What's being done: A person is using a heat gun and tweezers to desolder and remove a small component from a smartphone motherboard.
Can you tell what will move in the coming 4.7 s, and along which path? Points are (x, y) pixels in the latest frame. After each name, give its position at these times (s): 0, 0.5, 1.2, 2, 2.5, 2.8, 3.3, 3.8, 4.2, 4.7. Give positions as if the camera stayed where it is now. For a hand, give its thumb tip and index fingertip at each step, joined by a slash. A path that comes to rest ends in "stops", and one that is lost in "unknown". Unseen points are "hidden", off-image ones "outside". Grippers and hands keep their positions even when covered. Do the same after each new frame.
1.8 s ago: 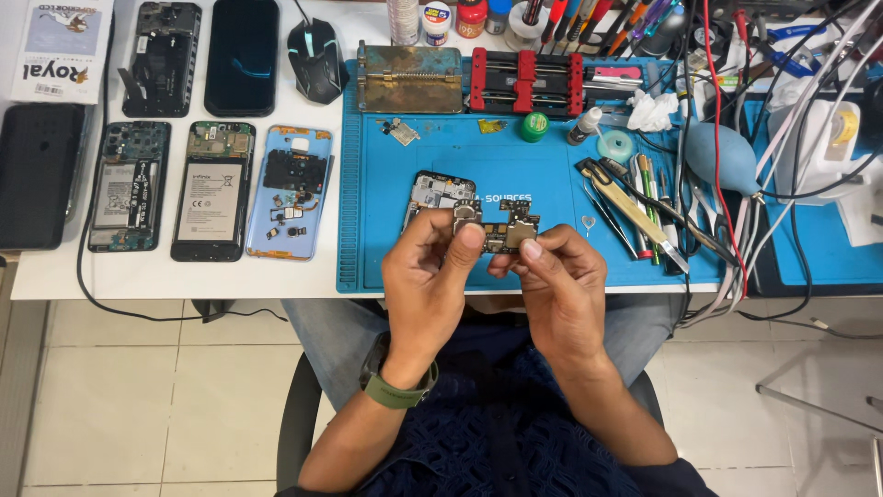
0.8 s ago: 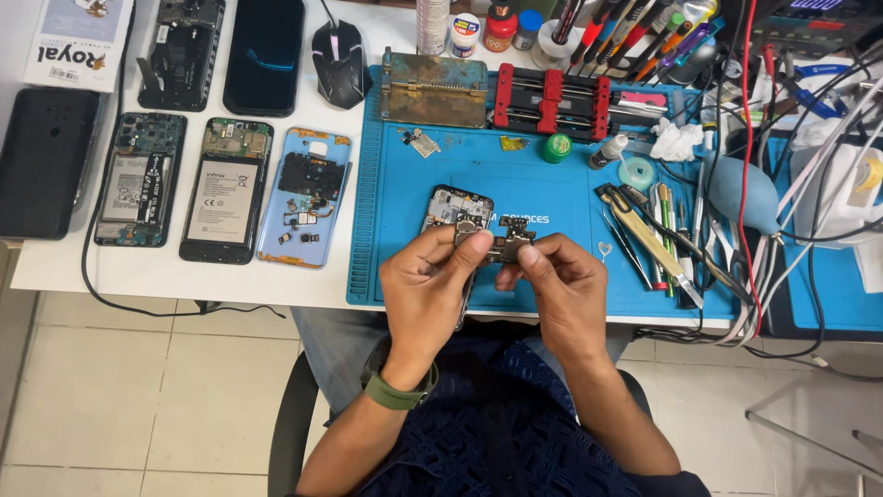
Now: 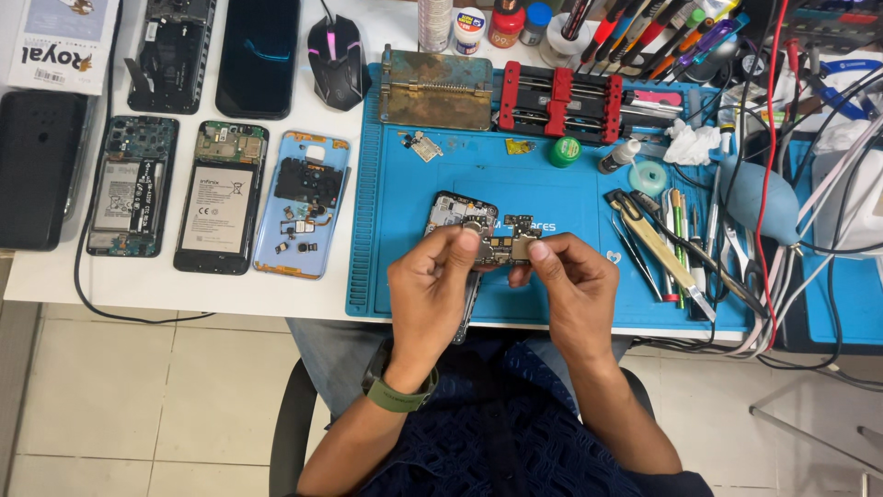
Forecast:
smartphone motherboard: (499, 243) (500, 250) (535, 222) (494, 226) (489, 230) (486, 236) (464, 227) (398, 210) stops
open phone chassis with black battery: (453, 228) (453, 228) (453, 228) (453, 228) (453, 228) (453, 228) (453, 228) (453, 228) (453, 228) (463, 270)
left hand: (470, 230)/(482, 264) (475, 232)/(472, 279) (404, 225)/(442, 207) (473, 250)/(500, 201) (450, 239)/(491, 209) (450, 242)/(491, 210) (427, 228)/(464, 206) (381, 180)/(381, 173) (425, 237)/(391, 203) (481, 308)/(413, 216)
right hand: (530, 243)/(520, 259) (527, 249)/(519, 262) (567, 230)/(554, 241) (486, 264)/(494, 257) (486, 285)/(496, 243) (505, 270)/(518, 216) (571, 201)/(568, 182) (592, 203)/(572, 245) (583, 210)/(566, 249) (559, 222)/(547, 252)

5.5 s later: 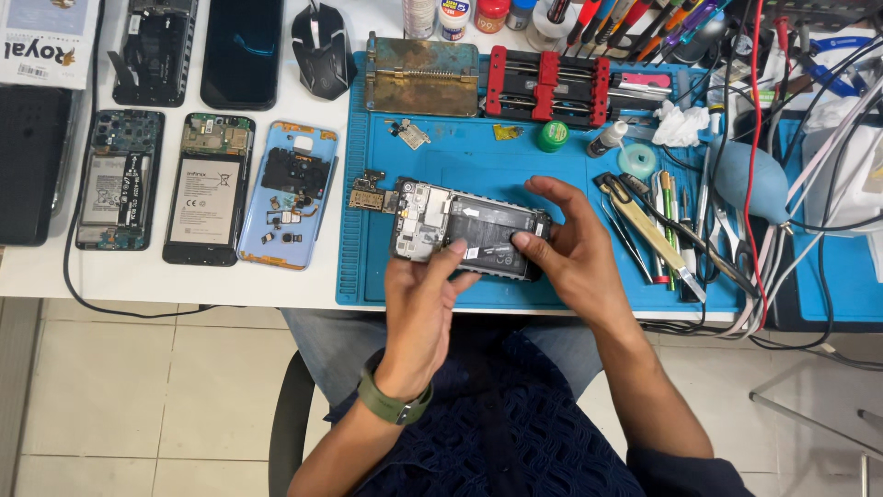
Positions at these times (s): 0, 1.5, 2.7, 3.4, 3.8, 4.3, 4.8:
open phone chassis with black battery: (469, 231) (477, 254) (473, 259) (459, 261) (465, 250) (483, 195) (498, 224)
red-handled precision screwdriver: hidden (697, 257) (608, 214) (677, 234) (713, 244) stops
left hand: (470, 236)/(444, 218) (466, 296)/(449, 217) (478, 220)/(473, 211) (430, 304)/(422, 225) (443, 284)/(436, 205) (477, 231)/(474, 188) (452, 227)/(498, 209)
right hand: (520, 239)/(535, 185) (706, 273)/(707, 252) (604, 207)/(625, 169) (680, 235)/(671, 216) (480, 306)/(478, 199) (461, 285)/(512, 183) (600, 262)/(589, 242)

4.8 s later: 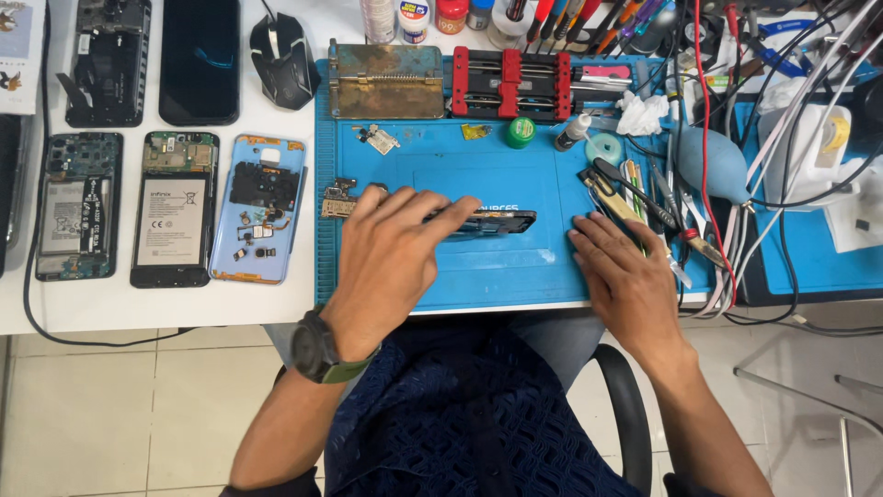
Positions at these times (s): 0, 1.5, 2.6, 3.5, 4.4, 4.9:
green-handled soldering iron: hidden hidden hidden (573, 261) (571, 270) (611, 235)
left hand: (427, 228)/(471, 207) (458, 216)/(467, 202) (454, 222)/(458, 206) (451, 224)/(458, 214) (471, 221)/(465, 216) (469, 222)/(464, 216)

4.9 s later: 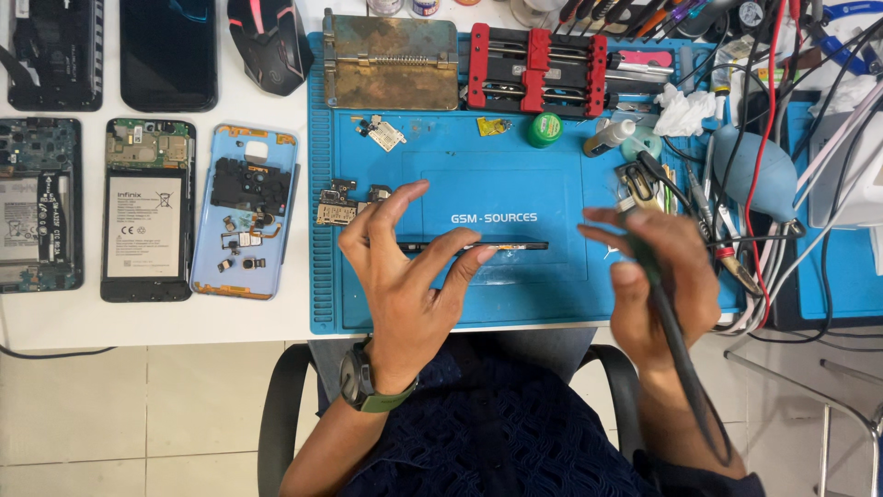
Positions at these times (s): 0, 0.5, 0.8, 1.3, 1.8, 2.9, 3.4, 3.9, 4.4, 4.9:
green-handled soldering iron: (651, 273) (659, 166) (678, 232) (663, 277) (655, 273) (694, 224) (638, 271) (636, 271) (615, 274) (634, 268)
small flux bottle with white nozzle: (608, 137) (613, 134) (585, 205) (576, 261) (571, 257) (616, 202) (553, 263) (554, 262) (531, 264) (544, 262)
right hand: (626, 261)/(625, 223) (600, 151)/(651, 119) (600, 226)/(634, 200) (601, 277)/(607, 259) (595, 267)/(600, 255) (620, 230)/(650, 207) (573, 278)/(585, 259) (573, 276)/(584, 260) (551, 281)/(561, 262) (572, 276)/(585, 253)

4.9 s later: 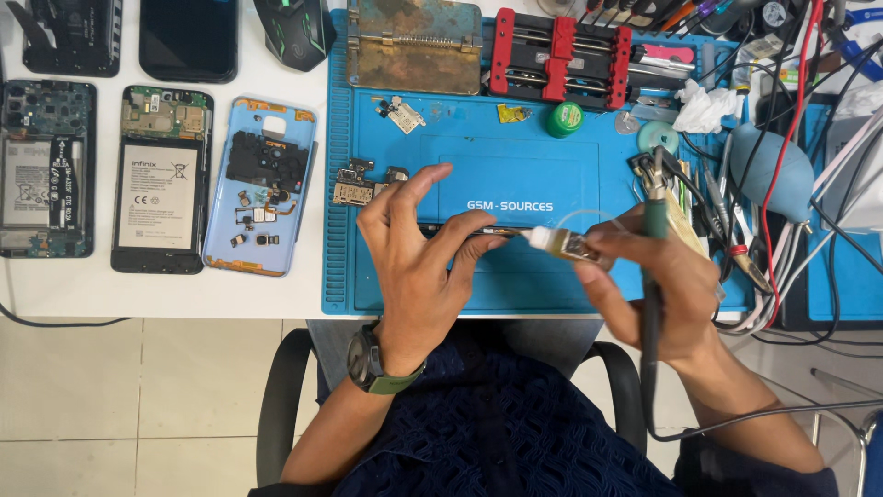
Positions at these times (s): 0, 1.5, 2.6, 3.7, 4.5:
green-handled soldering iron: (654, 255) (670, 96) (616, 294) (606, 298) (716, 268)
small flux bottle with white nozzle: (566, 244) (622, 113) (606, 118) stops
right hand: (590, 263)/(605, 239) (597, 129)/(651, 92) (587, 281)/(590, 268) (575, 289)/(585, 275) (680, 259)/(679, 225)

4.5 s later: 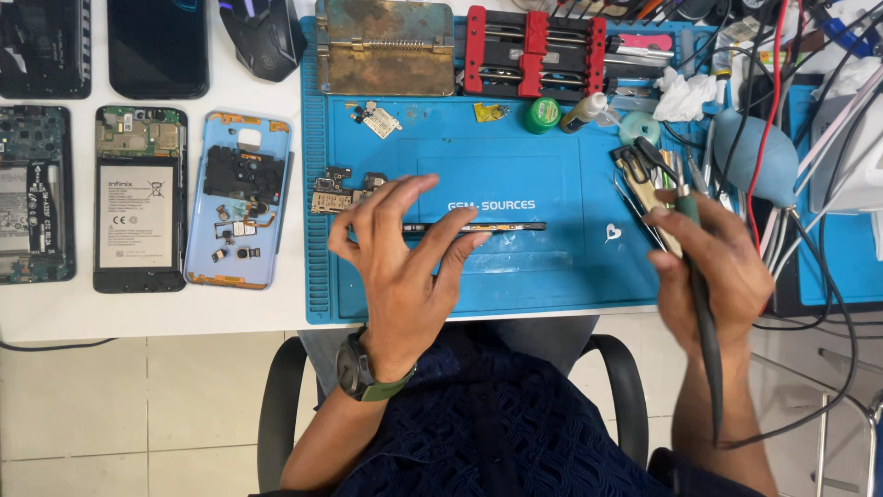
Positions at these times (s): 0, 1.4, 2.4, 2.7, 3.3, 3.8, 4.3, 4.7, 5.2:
open phone chassis with black battery: (473, 226) (468, 232) (465, 234) (465, 237) (457, 239) (465, 238) (462, 233) (460, 230) (448, 230)
green-handled soldering iron: (695, 262) (694, 147) (690, 158) (715, 156) (576, 282) (666, 291) (597, 299) (594, 295) (590, 296)
metal tweezers: hidden hidden hidden hidden (503, 254) (458, 289) (458, 255) (457, 249) (445, 274)
crumpled white tissue: (684, 95) (684, 95) (669, 96) (663, 106) stops
left hand: (483, 234)/(476, 216) (481, 235)/(472, 222) (480, 240)/(470, 226) (480, 238)/(468, 225) (476, 275)/(486, 255) (456, 252)/(456, 273) (471, 258)/(459, 272) (477, 254)/(455, 270) (433, 277)/(475, 246)
right hand: (660, 255)/(658, 220) (729, 172)/(711, 152) (707, 150)/(717, 124) (723, 151)/(746, 111) (510, 292)/(556, 272) (664, 304)/(632, 229) (557, 279)/(569, 276) (553, 279)/(563, 271) (550, 281)/(562, 274)

